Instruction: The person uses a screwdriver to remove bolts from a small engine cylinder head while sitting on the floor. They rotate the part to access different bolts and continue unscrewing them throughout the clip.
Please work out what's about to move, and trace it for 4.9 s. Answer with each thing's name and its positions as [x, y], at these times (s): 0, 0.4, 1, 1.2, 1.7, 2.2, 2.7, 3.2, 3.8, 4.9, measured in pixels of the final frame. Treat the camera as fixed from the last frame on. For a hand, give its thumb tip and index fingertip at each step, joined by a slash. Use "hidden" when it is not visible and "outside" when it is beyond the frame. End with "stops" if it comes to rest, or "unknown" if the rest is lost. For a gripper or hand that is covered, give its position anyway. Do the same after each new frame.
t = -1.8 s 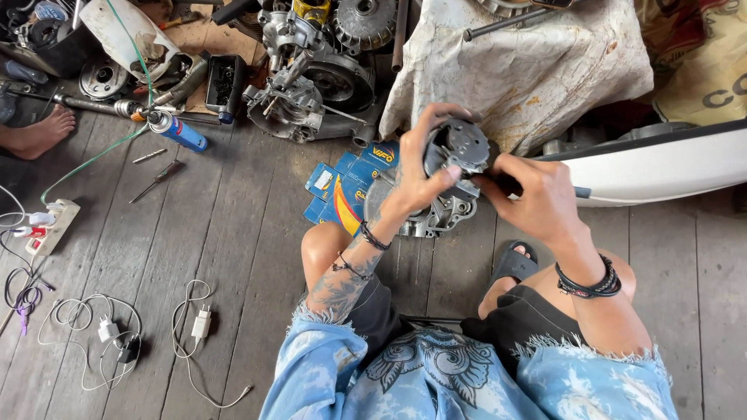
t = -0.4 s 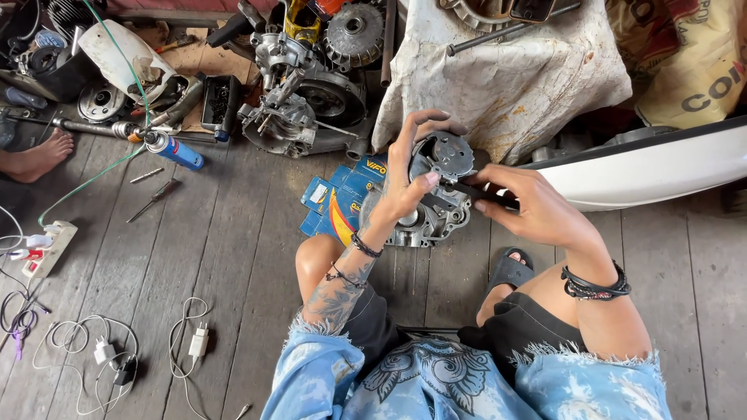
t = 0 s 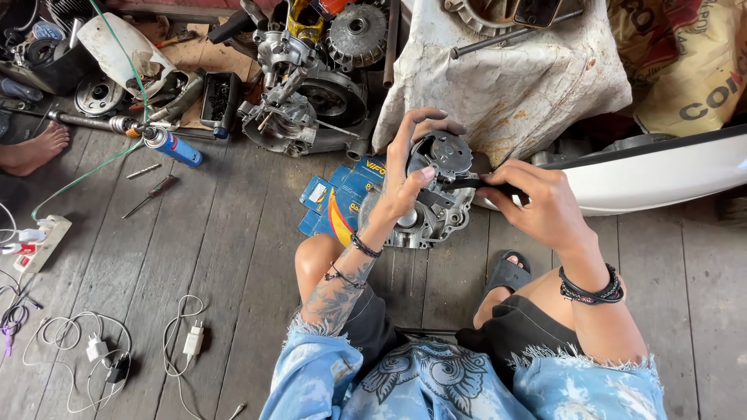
small grey metal engine part: [441, 162] [442, 162] [438, 166] [437, 166] [439, 167] [439, 167] [437, 166] [437, 165] [437, 165] [421, 158]
left hand: [436, 176]/[445, 115] [432, 173]/[447, 116] [402, 145]/[449, 135] [399, 143]/[448, 135] [403, 143]/[448, 141] [404, 143]/[448, 145] [400, 142]/[445, 143] [399, 140]/[445, 143] [400, 141]/[445, 145] [388, 122]/[426, 133]

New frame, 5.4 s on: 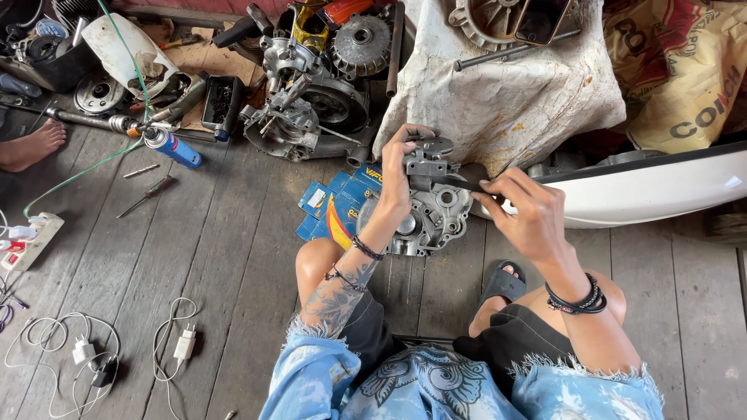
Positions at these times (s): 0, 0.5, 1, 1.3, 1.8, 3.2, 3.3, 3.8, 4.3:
small grey metal engine part: [427, 163] [409, 151] [402, 149] [413, 155] [436, 162] [445, 160] stops
black long-handled brush tool: [479, 188] [499, 172] [505, 182] [481, 190] [501, 174] [488, 191] [503, 184] [492, 191] [505, 182]
left hand: [416, 143]/[435, 139] [389, 141]/[409, 124] [360, 135]/[406, 127] [381, 128]/[414, 132] [389, 123]/[445, 139] [427, 137]/[455, 151] [425, 135]/[452, 152] [428, 140]/[450, 152] [422, 138]/[449, 153]
right hand: [477, 190]/[486, 194] [509, 178]/[519, 178] [498, 180]/[511, 182] [473, 190]/[483, 190] [491, 177]/[498, 173] [467, 193]/[486, 189] [484, 183]/[507, 184] [471, 191]/[494, 190] [483, 184]/[506, 184]

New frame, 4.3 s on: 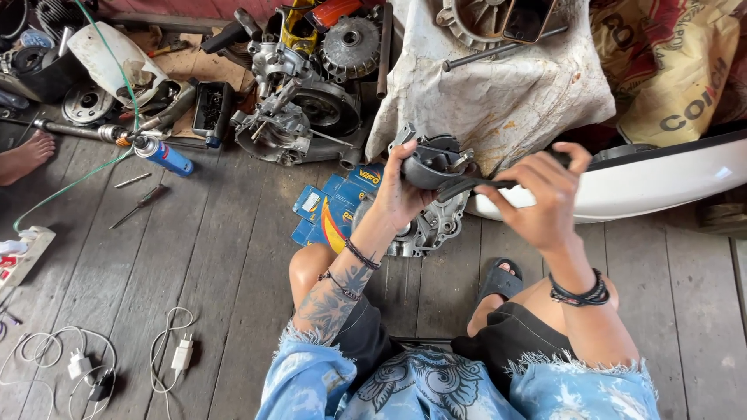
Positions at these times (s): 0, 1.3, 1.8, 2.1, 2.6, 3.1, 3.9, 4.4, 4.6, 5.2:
black long-handled brush tool: [495, 183] [483, 193] [498, 182] [498, 183] [494, 186] [485, 190] [505, 180] [487, 189] [491, 187] [501, 180]
right hand: [474, 185]/[496, 184] [459, 195]/[482, 192] [476, 184]/[500, 183] [477, 184]/[500, 184] [472, 186]/[493, 185] [462, 191]/[482, 188] [482, 179]/[508, 181] [461, 190]/[483, 186] [466, 187]/[487, 186] [477, 182]/[502, 180]

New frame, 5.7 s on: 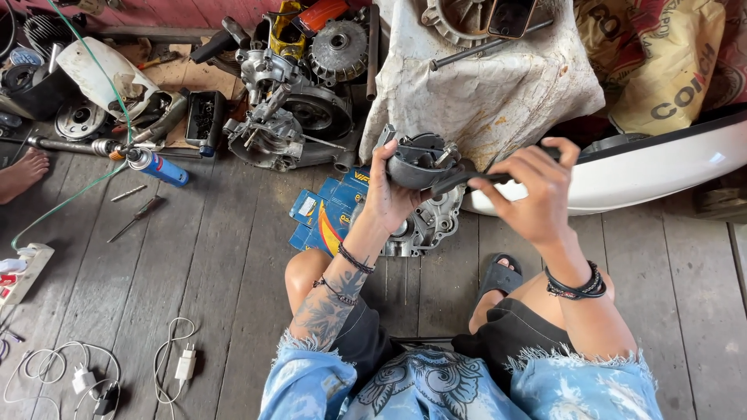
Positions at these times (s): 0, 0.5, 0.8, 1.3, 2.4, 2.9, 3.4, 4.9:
black long-handled brush tool: [490, 177] [491, 177] [497, 173] [476, 186] [491, 177] [483, 182] [492, 176] [493, 176]
right hand: [467, 179]/[490, 177] [467, 178]/[491, 177] [474, 175]/[499, 175] [454, 188]/[474, 184] [468, 178]/[493, 177] [460, 184]/[485, 184] [468, 179]/[492, 178] [472, 176]/[496, 177]

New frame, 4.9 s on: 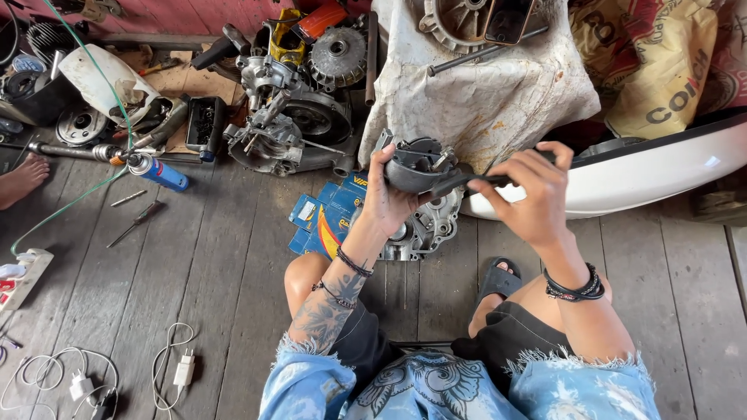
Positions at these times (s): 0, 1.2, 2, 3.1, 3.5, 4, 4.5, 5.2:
small grey metal engine part: [418, 165] [416, 164] [417, 165] [412, 165] [432, 183] [443, 191] [450, 205] [437, 197]
black long-handled brush tool: [489, 180] [480, 185] [478, 188] [488, 188] [491, 197] [492, 202] [500, 211] [496, 209]
left hand: [390, 145]/[423, 152] [390, 143]/[428, 149] [390, 142]/[427, 148] [429, 178]/[419, 129] [454, 214]/[439, 149] [462, 224]/[454, 159] [464, 237]/[464, 177] [455, 233]/[453, 166]
right hand: [468, 180]/[492, 181] [457, 187]/[479, 185] [456, 189]/[480, 187] [466, 189]/[483, 191] [468, 198]/[476, 197] [471, 209]/[470, 206] [486, 215]/[478, 214] [476, 213]/[471, 216]

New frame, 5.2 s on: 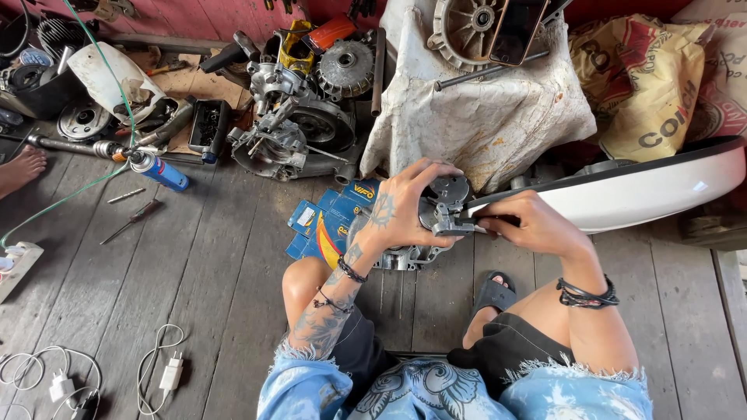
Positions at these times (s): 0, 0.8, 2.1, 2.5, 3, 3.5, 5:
black long-handled brush tool: [500, 219] [499, 218] [503, 221] [498, 220] [497, 219] [492, 220] [476, 224]
right hand: [480, 222]/[475, 226] [479, 223]/[477, 227] [488, 226]/[482, 228] [487, 223]/[480, 226] [477, 223]/[471, 222] [472, 220]/[466, 222] [462, 224]/[465, 239]

